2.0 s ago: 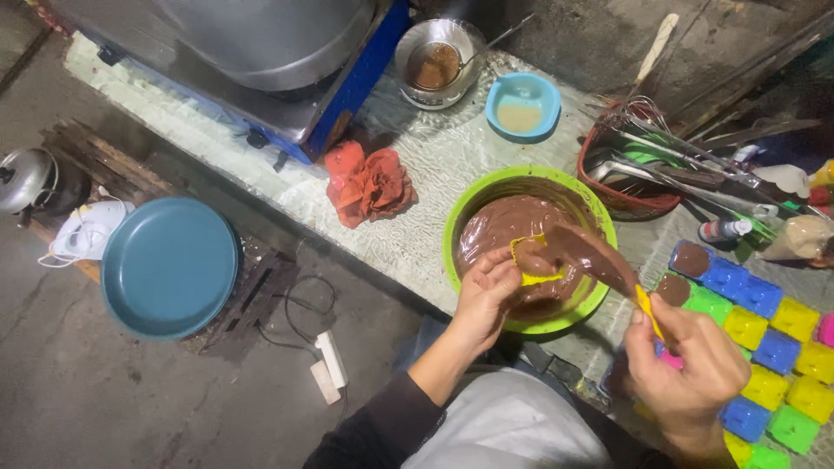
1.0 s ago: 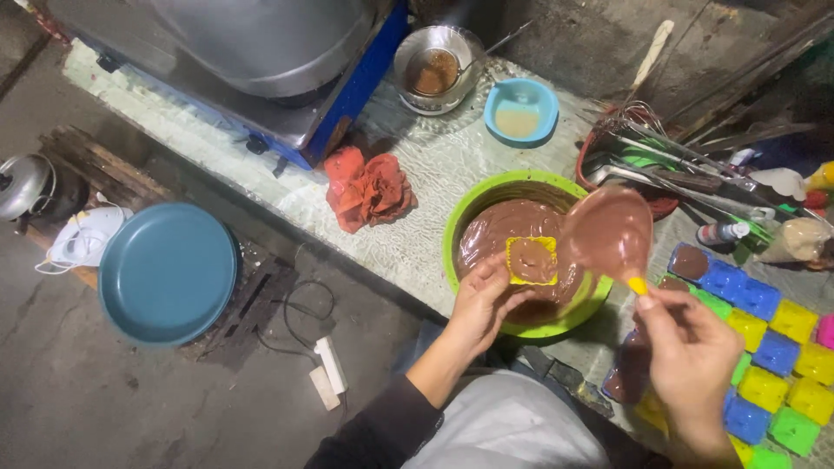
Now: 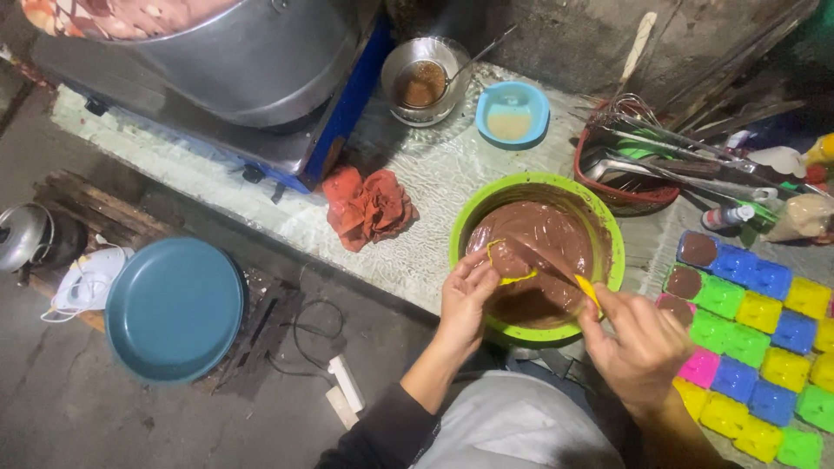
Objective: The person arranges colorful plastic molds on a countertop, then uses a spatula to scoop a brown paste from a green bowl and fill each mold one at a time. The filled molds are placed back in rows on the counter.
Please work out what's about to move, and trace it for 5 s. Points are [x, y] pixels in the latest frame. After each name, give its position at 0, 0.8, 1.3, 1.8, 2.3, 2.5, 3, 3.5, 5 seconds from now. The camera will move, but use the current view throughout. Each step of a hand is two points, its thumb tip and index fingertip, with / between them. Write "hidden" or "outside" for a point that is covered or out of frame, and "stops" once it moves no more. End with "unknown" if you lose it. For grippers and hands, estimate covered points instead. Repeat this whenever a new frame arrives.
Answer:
yellow-handled spatula: [568, 274] [559, 296] [564, 276] [564, 276] [564, 276] [564, 276] [564, 276] [564, 276] [522, 289]
yellow plastic mold: [512, 261] [538, 272] [658, 328] [820, 402] outside [817, 433] outside stops
yellow plastic mold: [689, 397] [689, 397] [689, 397] [689, 397] [689, 397] [689, 397] [678, 372] [660, 355] [471, 262]
left hand: [497, 273]/[489, 250] [503, 266]/[525, 261] [607, 302]/[609, 294] [641, 335]/[639, 318] [654, 347]/[647, 329] [652, 344]/[645, 325] [591, 320]/[587, 305] [583, 335]/[583, 324] [453, 271]/[452, 260]
right hand: [593, 300]/[602, 288] [579, 292]/[587, 268] [633, 344]/[668, 306] [781, 405]/[828, 386] [804, 432]/outside [795, 429]/[824, 437] [652, 384]/[660, 375] [642, 385]/[646, 374] [534, 298]/[541, 295]

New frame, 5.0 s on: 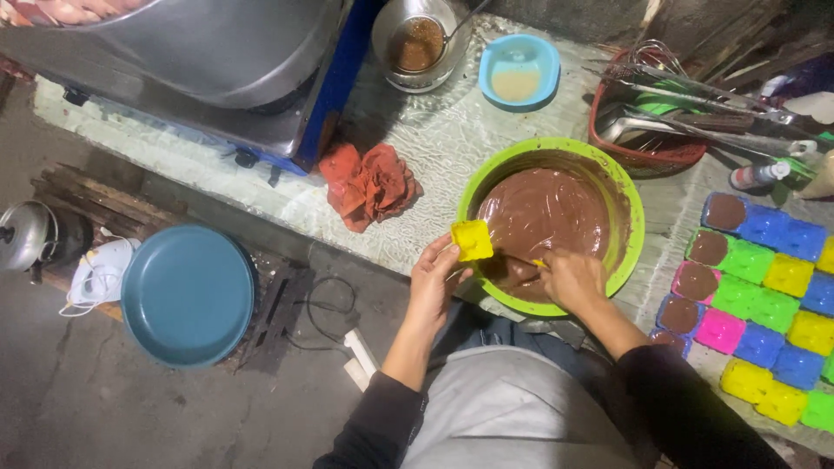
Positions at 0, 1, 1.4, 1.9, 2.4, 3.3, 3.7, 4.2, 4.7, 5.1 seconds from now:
yellow-handled spatula: [529, 262] [636, 249] [613, 262] [619, 252] [621, 258] [591, 266] [587, 249] [621, 235] [594, 278] [594, 278]
yellow plastic mold: [472, 240] [523, 233] [553, 234] [556, 238] [554, 239] [507, 221] [530, 227] [529, 226] [547, 255] [633, 310]
left hand: [454, 249]/[454, 236] [498, 245]/[503, 224] [532, 251]/[533, 225] [535, 253]/[536, 226] [537, 254]/[535, 222] [493, 240]/[505, 217] [512, 243]/[507, 217] [508, 240]/[515, 217] [519, 255]/[532, 238] [549, 275]/[554, 254]
right hand: [542, 271]/[550, 267] [647, 270]/[661, 258] [642, 292]/[654, 284] [648, 280]/[660, 274] [644, 280]/[657, 275] [600, 275]/[612, 271] [607, 275]/[616, 262] [639, 263]/[647, 257] [563, 283]/[597, 235] [604, 314]/[644, 292]

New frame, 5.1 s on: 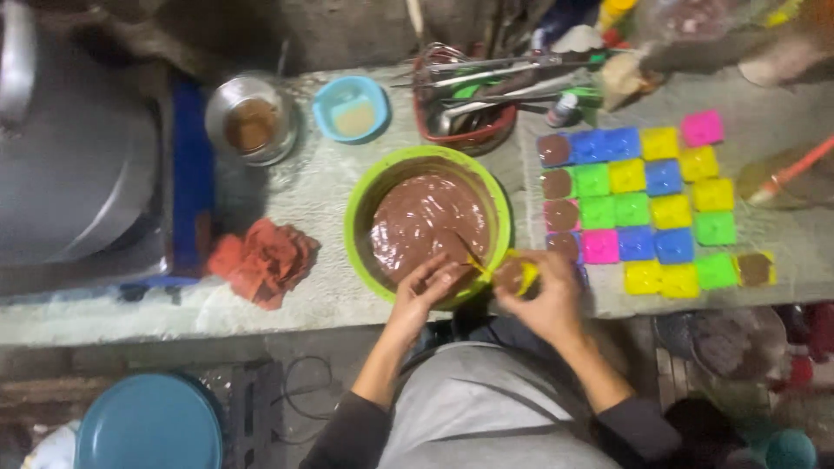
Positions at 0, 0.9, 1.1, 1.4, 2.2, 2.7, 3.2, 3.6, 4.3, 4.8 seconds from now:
yellow-handled spatula: [469, 258] [469, 258] [469, 258] [469, 258] [463, 264] [439, 235] [419, 265] [433, 274] [462, 258] [467, 269]
yellow plastic mold: [516, 276] [608, 290] stops
pink plastic mold: [601, 246] [601, 246] [604, 250] [600, 256] [394, 268] [347, 275] [336, 281] [329, 280] [373, 274] [377, 290]
left hand: [447, 278]/[447, 257] [441, 272]/[442, 256] [434, 273]/[436, 258] [434, 273]/[435, 258] [400, 277]/[398, 257] [358, 283]/[354, 268] [349, 289]/[345, 274] [338, 289]/[339, 272] [399, 276]/[403, 249] [409, 283]/[412, 253]
right hand: [503, 290]/[521, 256] [609, 245]/[616, 233] [610, 245]/[618, 234] [620, 239]/[623, 236] [478, 261]/[500, 244] [463, 244]/[470, 241] [436, 267]/[441, 263] [447, 272]/[457, 265] [497, 263]/[509, 259] [498, 277]/[509, 275]

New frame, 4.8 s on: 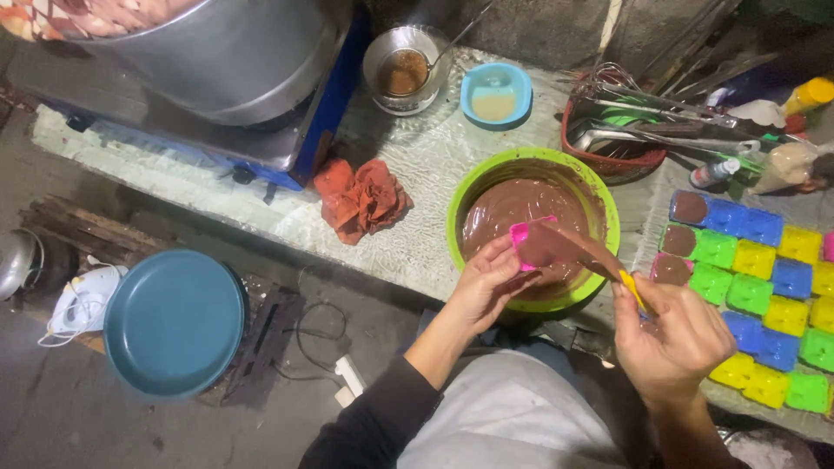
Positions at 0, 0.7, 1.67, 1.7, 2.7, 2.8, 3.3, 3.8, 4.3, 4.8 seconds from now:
yellow-handled spatula: [603, 263] [604, 258] [592, 254] [597, 249] [554, 281] [557, 279] [581, 264] stops
pink plastic mold: [536, 244] [539, 249] [543, 254] [544, 254] [515, 247] [520, 250] [619, 284] [707, 311] stops
green plastic mold: [709, 283] [709, 283] [709, 283] [709, 283] [709, 283] [709, 283] [709, 283] [709, 283] [691, 278] [579, 270]
left hand: [515, 258]/[519, 234] [516, 259]/[521, 240] [516, 256]/[527, 244] [516, 257]/[528, 244] [489, 252]/[501, 235] [493, 255]/[503, 238] [545, 272]/[549, 259] [541, 265]/[543, 255] [523, 264]/[526, 254] [546, 280]/[545, 256]
right hand: [622, 283]/[638, 286] [625, 282]/[639, 281] [614, 275]/[626, 272] [617, 272]/[629, 271] [564, 280]/[572, 284] [556, 275]/[571, 259] [583, 304]/[614, 270] [670, 310]/[716, 318] [706, 274]/[712, 271] [600, 270]/[605, 268]

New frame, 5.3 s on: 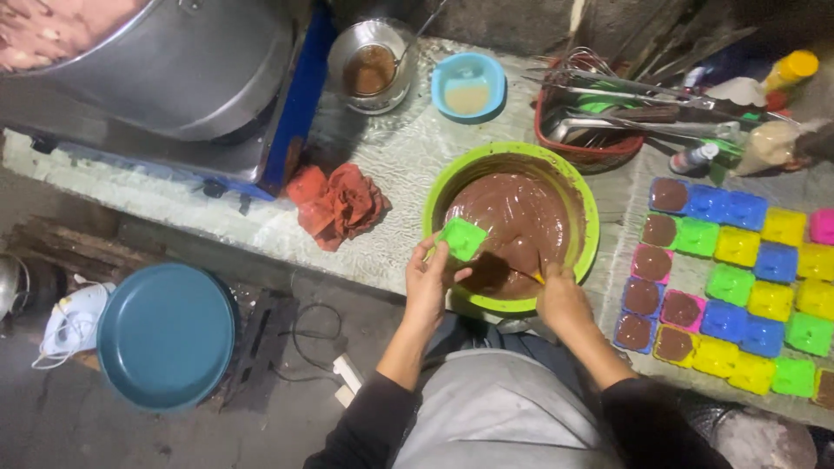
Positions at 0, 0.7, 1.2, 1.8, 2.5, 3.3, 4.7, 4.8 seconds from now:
yellow-handled spatula: [530, 271] [491, 272] [497, 272] [581, 240] [570, 259] [562, 257] [581, 233] [561, 247]
green plastic mold: [461, 238] [430, 242] [430, 242] [478, 239] [494, 247] [493, 252] [479, 245] [482, 246]
left hand: [444, 245]/[445, 234] [408, 244]/[421, 239] [409, 243]/[422, 237] [463, 250]/[464, 228] [489, 262]/[486, 232] [493, 267]/[489, 235] [476, 253]/[482, 228] [482, 255]/[484, 229]
right hand: [543, 284]/[552, 271] [515, 278]/[520, 275] [514, 282]/[519, 273] [606, 263]/[615, 254] [600, 284]/[610, 279] [593, 282]/[604, 277] [605, 267]/[608, 258] [587, 270]/[594, 257]

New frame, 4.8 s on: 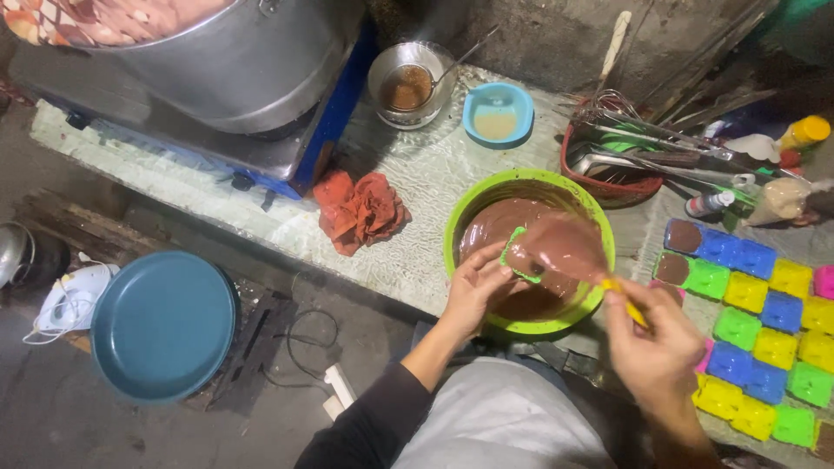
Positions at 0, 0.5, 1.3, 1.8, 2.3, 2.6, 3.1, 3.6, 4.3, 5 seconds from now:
yellow-handled spatula: [589, 267] [585, 268] [562, 285] [553, 292] [553, 292] [553, 292] [545, 292] [538, 292] [522, 290] [526, 280]
green plastic mold: [524, 255] [524, 258] [566, 271] [718, 303] [700, 303] stops
green plastic mold: [708, 279] [708, 279] [708, 279] [708, 279] [708, 279] [703, 267] [568, 273] [496, 247] [469, 245] [462, 242]
left hand: [506, 270]/[507, 245] [505, 271]/[506, 247] [515, 286]/[515, 259] [511, 277]/[513, 262] [492, 276]/[495, 261] [488, 274]/[491, 261] [518, 283]/[518, 267] [473, 258]/[464, 248] [447, 254]/[446, 244] [441, 253]/[440, 241]
right hand: [611, 292]/[618, 280] [605, 294]/[616, 282] [526, 294]/[554, 255] [663, 306]/[709, 313] [663, 288]/[674, 279] [669, 289]/[675, 281] [560, 303]/[556, 293] [554, 296]/[572, 286] [541, 294]/[542, 291] [545, 287]/[543, 290]

